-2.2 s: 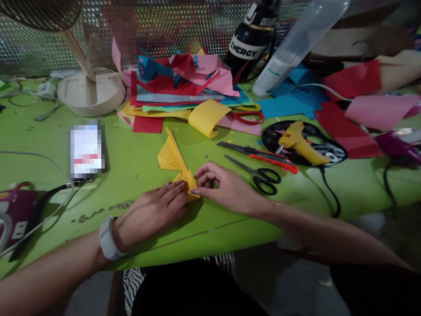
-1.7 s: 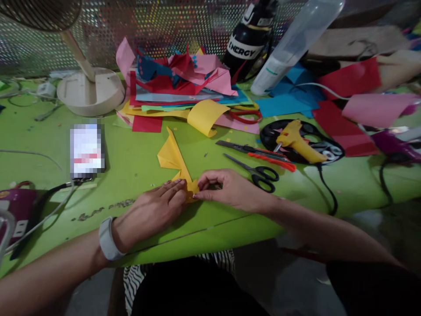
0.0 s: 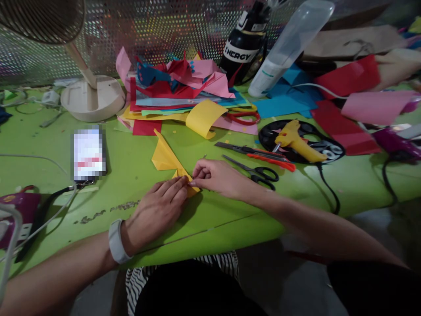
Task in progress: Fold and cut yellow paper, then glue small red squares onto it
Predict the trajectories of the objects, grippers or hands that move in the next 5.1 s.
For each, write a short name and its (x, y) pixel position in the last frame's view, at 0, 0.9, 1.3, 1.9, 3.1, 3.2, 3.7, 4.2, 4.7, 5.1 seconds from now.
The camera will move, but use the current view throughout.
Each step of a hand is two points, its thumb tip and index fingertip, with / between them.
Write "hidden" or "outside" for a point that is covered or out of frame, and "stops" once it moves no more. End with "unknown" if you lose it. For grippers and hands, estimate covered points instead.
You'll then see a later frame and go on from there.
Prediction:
left hand: (185, 200)/(190, 188) (184, 200)/(189, 189) (184, 200)/(190, 189) (184, 200)/(190, 189) (193, 213)/(194, 193) (193, 213)/(195, 192) (194, 222)/(199, 191) (194, 221)/(196, 193) (187, 223)/(197, 195) (186, 211)/(193, 186)

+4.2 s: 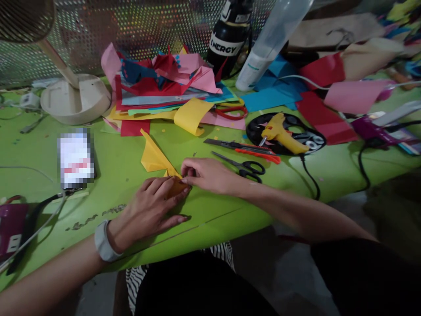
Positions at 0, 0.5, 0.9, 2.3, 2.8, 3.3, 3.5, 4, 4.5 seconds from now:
orange utility knife: (247, 150) (247, 150) (247, 150) (228, 169) (227, 175) (222, 176) (221, 176) (219, 177) (231, 167)
left hand: (186, 219)/(187, 191) (179, 222)/(188, 194) (177, 211)/(183, 186) (182, 216)/(184, 178) (182, 215)/(186, 178) unknown
right hand: (184, 181)/(183, 178) (181, 181)/(183, 177) (181, 180)/(183, 178) (214, 173)/(214, 170) (207, 181)/(214, 178) (201, 180)/(209, 176) (200, 181)/(209, 179) (200, 183)/(208, 179) (210, 171)/(217, 168)

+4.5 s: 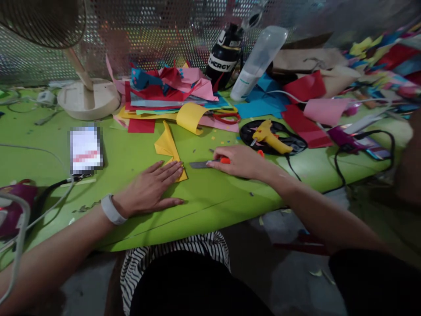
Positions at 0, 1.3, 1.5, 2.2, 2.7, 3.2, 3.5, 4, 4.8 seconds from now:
folded yellow paper figure: (173, 153) (172, 153) (173, 154) (172, 152) (172, 155) (172, 153) (170, 155) (166, 161) (170, 163)
left hand: (183, 204)/(186, 171) (183, 203)/(183, 174) (184, 205)/(182, 184) (183, 210)/(180, 191) (175, 205)/(166, 199) (180, 211)/(172, 198) (174, 195)/(168, 193) (158, 177)/(153, 180) (158, 173)/(166, 162)
right hand: (208, 164)/(215, 163) (187, 199)/(185, 182) (188, 199)/(188, 184) (182, 175)/(188, 178) (180, 177)/(187, 177) (181, 177)/(186, 178) (181, 173)/(191, 179) (176, 149)/(170, 150) (179, 164)/(180, 166)

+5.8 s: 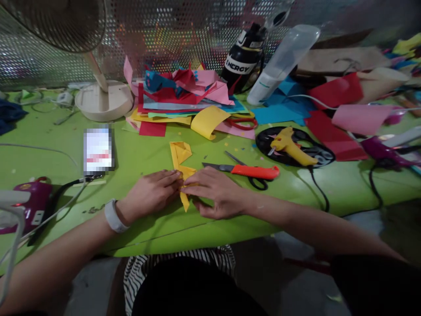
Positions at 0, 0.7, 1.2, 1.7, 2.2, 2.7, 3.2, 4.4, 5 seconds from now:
folded yellow paper figure: (183, 175) (185, 172) (184, 173) (182, 173) (180, 168) stops
left hand: (181, 193)/(183, 183) (179, 195)/(185, 180) (185, 207)/(184, 181) (189, 226)/(188, 185) (184, 226)/(186, 186) (176, 207)/(178, 179) (179, 192)/(178, 166) (181, 197)/(182, 171) (184, 202)/(184, 172)
right hand: (192, 200)/(181, 194) (192, 196)/(185, 197) (193, 196)/(186, 198) (191, 195)/(186, 195) (184, 184)/(190, 186) (182, 182)/(187, 179) (181, 184)/(185, 181) (183, 181)/(186, 184) (185, 179)/(186, 182)

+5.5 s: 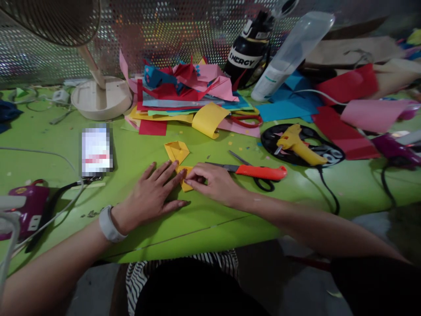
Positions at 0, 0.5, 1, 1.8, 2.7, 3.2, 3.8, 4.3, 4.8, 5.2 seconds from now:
right hand: (187, 181)/(189, 184) (188, 181)/(189, 183) (188, 208)/(183, 187) (190, 223)/(185, 188) (197, 206)/(184, 184) (196, 199)/(182, 184) stops

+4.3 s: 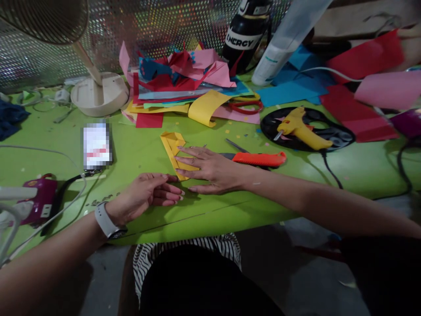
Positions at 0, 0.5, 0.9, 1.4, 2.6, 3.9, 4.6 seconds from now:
folded yellow paper figure: (178, 156) (176, 156) (176, 156) (174, 155) (176, 158) (168, 159) (175, 130)
left hand: (171, 178)/(179, 181) (177, 181)/(178, 182) (183, 202)/(187, 173) (184, 213)/(190, 173) (180, 206)/(184, 182) (161, 175)/(157, 168) (141, 160)/(139, 147)
right hand: (191, 190)/(177, 175) (190, 191)/(177, 174) (191, 190)/(179, 177) (194, 187)/(180, 177) (197, 203)/(188, 170) (177, 145)/(178, 134) (191, 121)/(191, 122)

